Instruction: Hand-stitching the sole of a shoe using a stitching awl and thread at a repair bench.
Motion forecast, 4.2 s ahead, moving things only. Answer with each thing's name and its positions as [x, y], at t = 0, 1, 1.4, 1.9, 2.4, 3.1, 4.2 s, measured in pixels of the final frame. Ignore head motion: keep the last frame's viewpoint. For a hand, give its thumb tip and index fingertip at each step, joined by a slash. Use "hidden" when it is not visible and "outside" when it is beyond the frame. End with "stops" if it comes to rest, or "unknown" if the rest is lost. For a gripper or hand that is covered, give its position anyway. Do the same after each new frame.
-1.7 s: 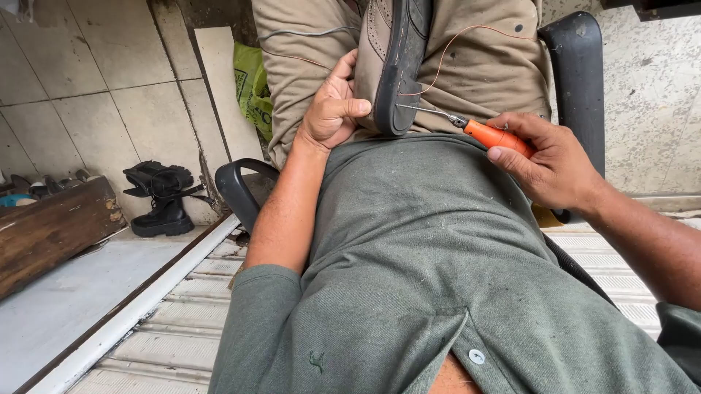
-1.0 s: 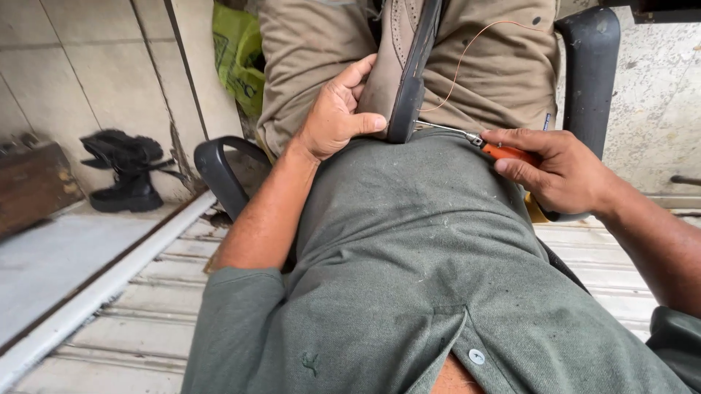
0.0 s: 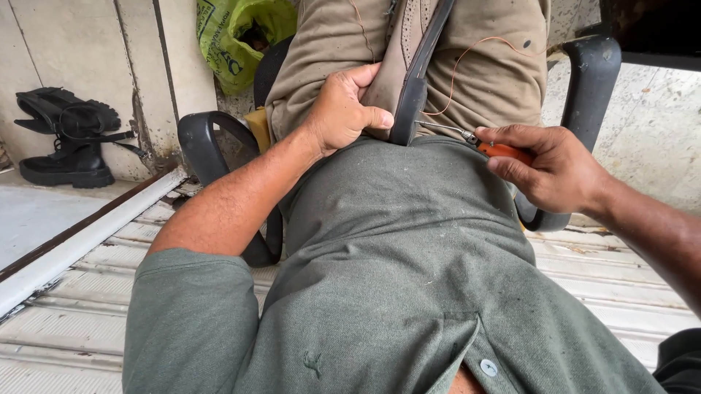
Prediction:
taupe brogue shoe with black sole: [410, 59] [415, 49] [414, 51] [424, 22] [418, 17] [411, 22] [414, 17]
orange-handled stitching awl: [489, 148] [496, 146] [484, 148] [468, 140] [460, 124] [446, 121] [447, 119]
left hand: [394, 125]/[404, 70] [397, 121]/[402, 61] [403, 119]/[400, 84] [388, 108]/[387, 77] [386, 101]/[386, 71] [386, 97]/[394, 70] [391, 85]/[396, 64]
right hand: [492, 167]/[481, 136] [505, 163]/[488, 133] [496, 153]/[477, 136] [476, 141]/[461, 126] [458, 137]/[446, 125] [458, 130]/[443, 115] [456, 121]/[443, 105]

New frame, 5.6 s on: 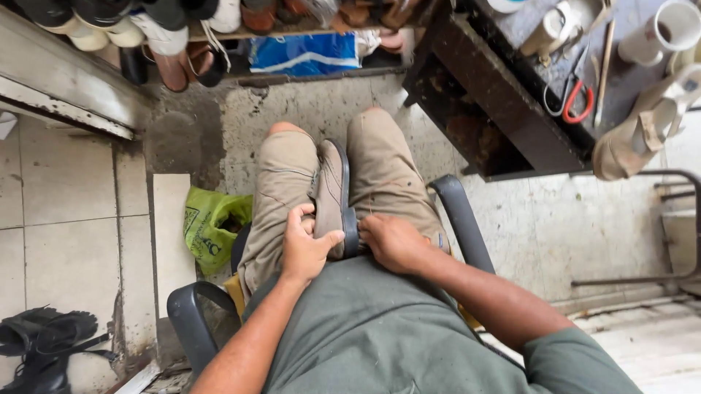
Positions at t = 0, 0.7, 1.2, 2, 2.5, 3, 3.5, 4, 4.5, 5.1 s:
taupe brogue shoe with black sole: [334, 197] [336, 193] [347, 197] [340, 197] [341, 197] [342, 195] [339, 202] [329, 173] [344, 177] [350, 184]
orange-handled stitching awl: hidden hidden hidden hidden hidden hidden hidden [374, 197] [374, 193] [366, 173]
left hand: [341, 235]/[313, 210] [349, 230]/[320, 204] [278, 229]/[279, 232] [350, 220]/[328, 228] [356, 230]/[349, 219] [354, 225]/[347, 221] [347, 226]/[319, 198] [337, 168]/[329, 154] [355, 148]/[335, 142] [369, 155]/[350, 150]
right hand: [363, 235]/[364, 231] [368, 230]/[370, 231] [382, 223]/[378, 221] [378, 220]/[379, 227] [377, 212]/[379, 216] [375, 203]/[373, 197] [367, 213]/[366, 207] [357, 179]/[345, 173] [359, 174]/[354, 167] [379, 197]/[370, 163]

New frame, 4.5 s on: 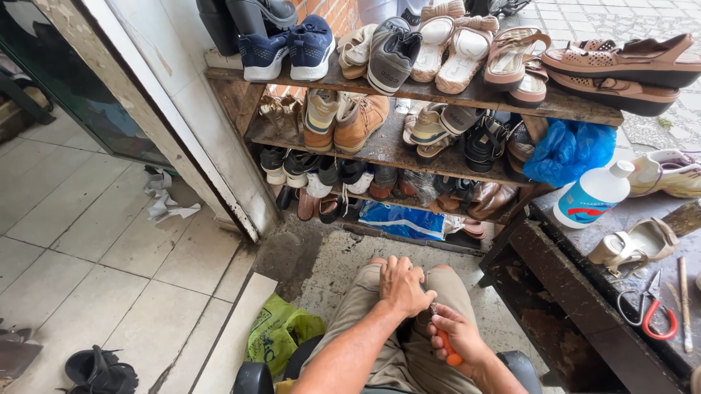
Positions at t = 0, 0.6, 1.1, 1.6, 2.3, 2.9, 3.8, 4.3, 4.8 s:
taupe brogue shoe with black sole: [422, 312] [426, 318] hidden hidden [408, 289] stops
orange-handled stitching awl: [444, 340] [439, 321] [454, 344] [469, 367] [439, 359] [440, 378] [455, 357] [460, 372] [465, 388]
orange-brown stitching thread: hidden hidden hidden hidden [426, 300] [434, 322] [440, 323] [439, 317] [432, 301]
left hand: [435, 293]/[419, 284] [446, 303]/[430, 294] [448, 303]/[432, 295] [441, 297]/[426, 288] [400, 291]/[384, 275] [384, 341]/[385, 289] [443, 327]/[444, 322] [431, 303]/[427, 308] [425, 296]/[425, 299]
right hand: [433, 317]/[430, 310] [447, 347]/[443, 313] [446, 345]/[448, 320] [465, 377]/[464, 347] [449, 387]/[439, 359] [443, 383]/[444, 371] [449, 368]/[451, 359] outside/[446, 387] [433, 301]/[438, 301]

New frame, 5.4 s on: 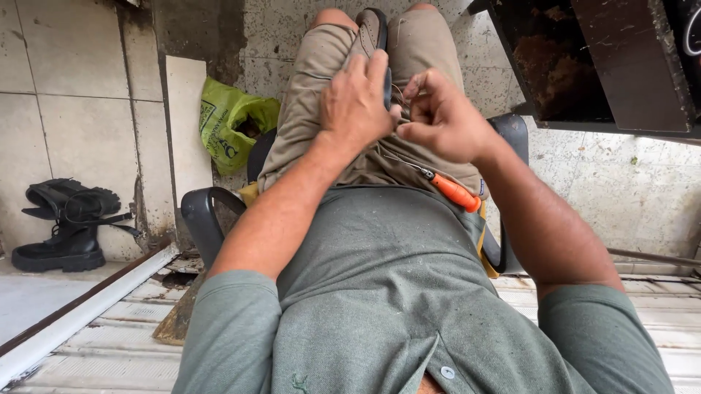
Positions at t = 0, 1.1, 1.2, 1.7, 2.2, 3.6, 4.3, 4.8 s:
taupe brogue shoe with black sole: [371, 46] [372, 59] [372, 60] [381, 58] [358, 59] [366, 82] [366, 82] [376, 87]
orange-handled stitching awl: [445, 185] [445, 185] [445, 185] [445, 185] [445, 185] [445, 185] [445, 181] [456, 195]
orange-brown stitching thread: [403, 101] [421, 95] [423, 96] [432, 100] [398, 72] [422, 113] [444, 135] [444, 135]
left hand: [396, 108]/[378, 71] [387, 101]/[361, 67] [384, 98]/[362, 70] [389, 101]/[365, 67] [371, 97]/[339, 66] outside [313, 110]/[277, 69] [369, 128]/[333, 83]
right hand: [398, 130]/[409, 104] [432, 137]/[452, 142] [456, 149]/[455, 146] [449, 172]/[449, 131] [395, 112]/[406, 111] [592, 126]/[573, 146] [448, 192]/[460, 174] [453, 213]/[445, 184]

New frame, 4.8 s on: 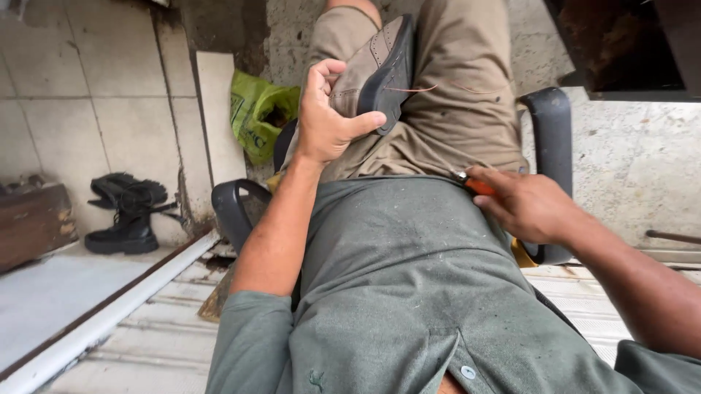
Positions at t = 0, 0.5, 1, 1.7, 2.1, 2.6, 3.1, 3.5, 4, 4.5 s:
taupe brogue shoe with black sole: [379, 74] [376, 81] [377, 80] [373, 121] [375, 124] [376, 124] [374, 121] [372, 119] [370, 120] [375, 124]
orange-handled stitching awl: [474, 184] [435, 152] [434, 151] [467, 194] [464, 194] [452, 190] [429, 188] [413, 189] [405, 183] [441, 183]
left hand: [383, 115]/[343, 70] [361, 131]/[336, 89] [365, 133]/[340, 90] [378, 178]/[376, 137] [381, 179]/[371, 136] [378, 177]/[374, 138] [373, 173]/[373, 135] [367, 170]/[372, 131] [362, 168]/[368, 129] [385, 174]/[367, 131]
right hand: [476, 201]/[469, 170] [437, 171]/[430, 134] [435, 164]/[428, 132] [485, 213]/[469, 182] [484, 211]/[467, 181] [475, 205]/[459, 180] [452, 201]/[440, 180] [438, 197]/[427, 176] [429, 193]/[421, 170] [476, 192]/[459, 168]

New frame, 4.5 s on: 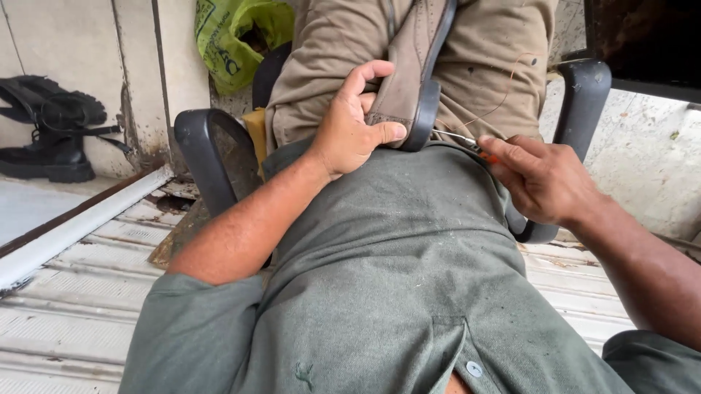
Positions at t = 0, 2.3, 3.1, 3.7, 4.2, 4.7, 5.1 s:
taupe brogue shoe with black sole: [412, 66] [404, 54] outside outside stops
orange-handled stitching awl: [485, 153] hidden [640, 24] hidden hidden hidden [628, 31]
orange-brown stitching thread: [510, 79] hidden hidden outside outside hidden hidden
left hand: [405, 132]/[393, 73] [393, 111]/[378, 67] outside outside [440, 6]/outside [476, 26]/[455, 15] [473, 36]/[454, 16]
right hand: [498, 167]/[485, 137] [441, 127]/[449, 110] [521, 0]/outside [523, 2]/outside [516, 5]/[515, 13] [518, 10]/[506, 7] [516, 2]/outside

